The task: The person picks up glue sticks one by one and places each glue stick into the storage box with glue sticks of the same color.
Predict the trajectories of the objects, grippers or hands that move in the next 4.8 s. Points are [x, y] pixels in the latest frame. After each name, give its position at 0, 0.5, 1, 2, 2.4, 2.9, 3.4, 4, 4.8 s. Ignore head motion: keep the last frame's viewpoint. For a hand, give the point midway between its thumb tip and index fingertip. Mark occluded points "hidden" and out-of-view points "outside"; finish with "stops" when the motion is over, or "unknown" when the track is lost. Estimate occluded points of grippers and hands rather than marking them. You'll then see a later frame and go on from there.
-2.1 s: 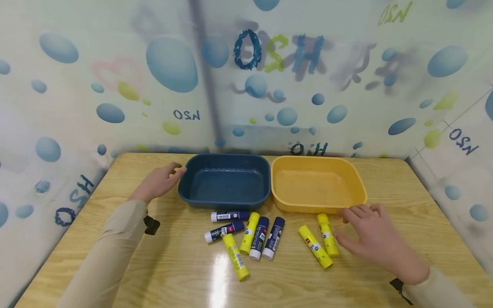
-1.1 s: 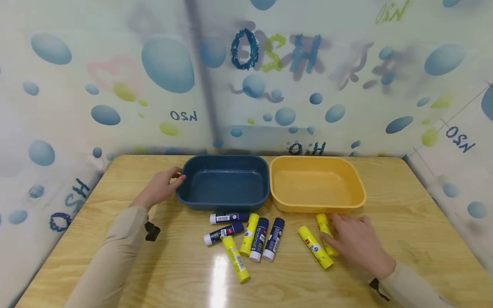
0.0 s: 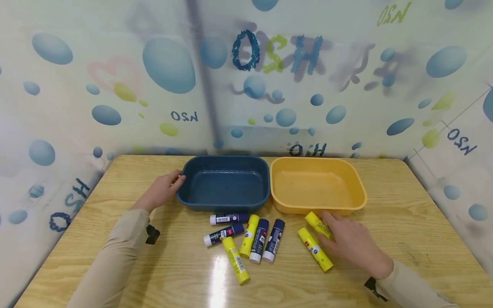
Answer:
yellow glue stick: [320, 228] [322, 208] [315, 193] [291, 181] [288, 187] [279, 189] stops
right hand: [314, 227] [314, 211] [306, 191] [285, 179] [281, 188] [278, 187] [280, 194] [284, 201] [295, 234]

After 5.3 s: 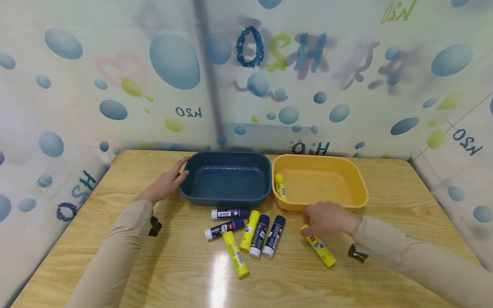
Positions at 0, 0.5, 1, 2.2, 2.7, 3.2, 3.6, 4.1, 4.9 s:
yellow glue stick: [319, 246] [324, 248] [322, 248] [314, 238] [313, 224] [313, 212] [308, 201] [302, 186] [295, 181]
right hand: [301, 232] [305, 239] [307, 242] [299, 231] [299, 218] [300, 205] [298, 195] [292, 182] [287, 176]

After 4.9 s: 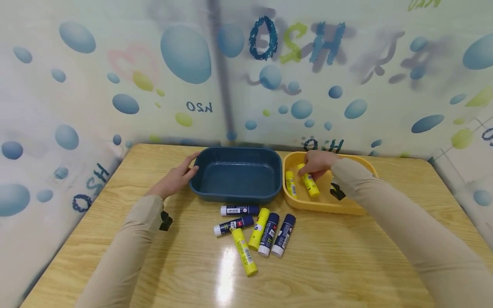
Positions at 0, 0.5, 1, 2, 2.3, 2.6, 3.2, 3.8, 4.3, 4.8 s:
right hand: [299, 174] [294, 179] [292, 174] [283, 202] [287, 229] [289, 229] [280, 225] stops

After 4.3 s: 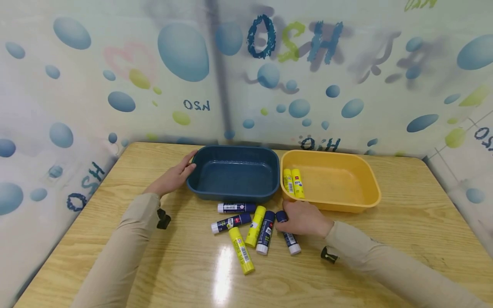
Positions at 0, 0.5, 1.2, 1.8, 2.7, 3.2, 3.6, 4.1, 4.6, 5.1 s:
dark blue glue stick: [288, 233] [289, 234] [288, 236] [285, 237] [280, 208] [272, 190] [268, 179] [262, 171] [250, 170] [242, 178]
right hand: [276, 222] [276, 224] [275, 225] [272, 225] [270, 199] [263, 179] [260, 170] [255, 163] [242, 161] [236, 168]

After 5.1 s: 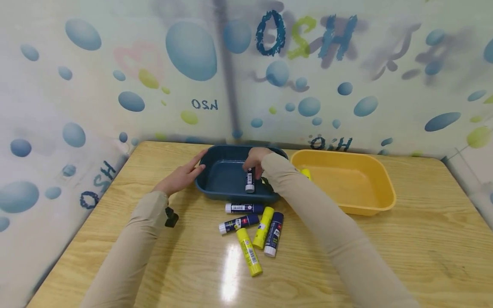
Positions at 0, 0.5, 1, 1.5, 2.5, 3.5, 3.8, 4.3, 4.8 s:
dark blue glue stick: [250, 178] [248, 179] [278, 181] stops
dark blue glue stick: [273, 234] [273, 234] [273, 234] [273, 234] [273, 234] [281, 231] stops
right hand: [244, 168] [245, 171] [251, 171] [256, 182] [275, 228] [276, 230] [275, 228] [274, 222] [271, 222]

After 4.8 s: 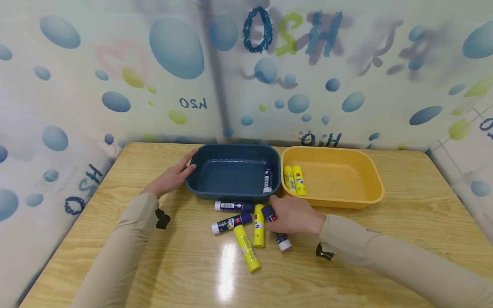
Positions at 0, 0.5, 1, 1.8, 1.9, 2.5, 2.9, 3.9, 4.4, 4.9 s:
dark blue glue stick: [277, 228] [270, 224] [262, 217] [252, 182] [251, 177] [246, 170] [244, 173] [248, 178] stops
right hand: [264, 220] [257, 216] [251, 211] [244, 175] [244, 170] [238, 162] [238, 164] [244, 166] [247, 183] [248, 207]

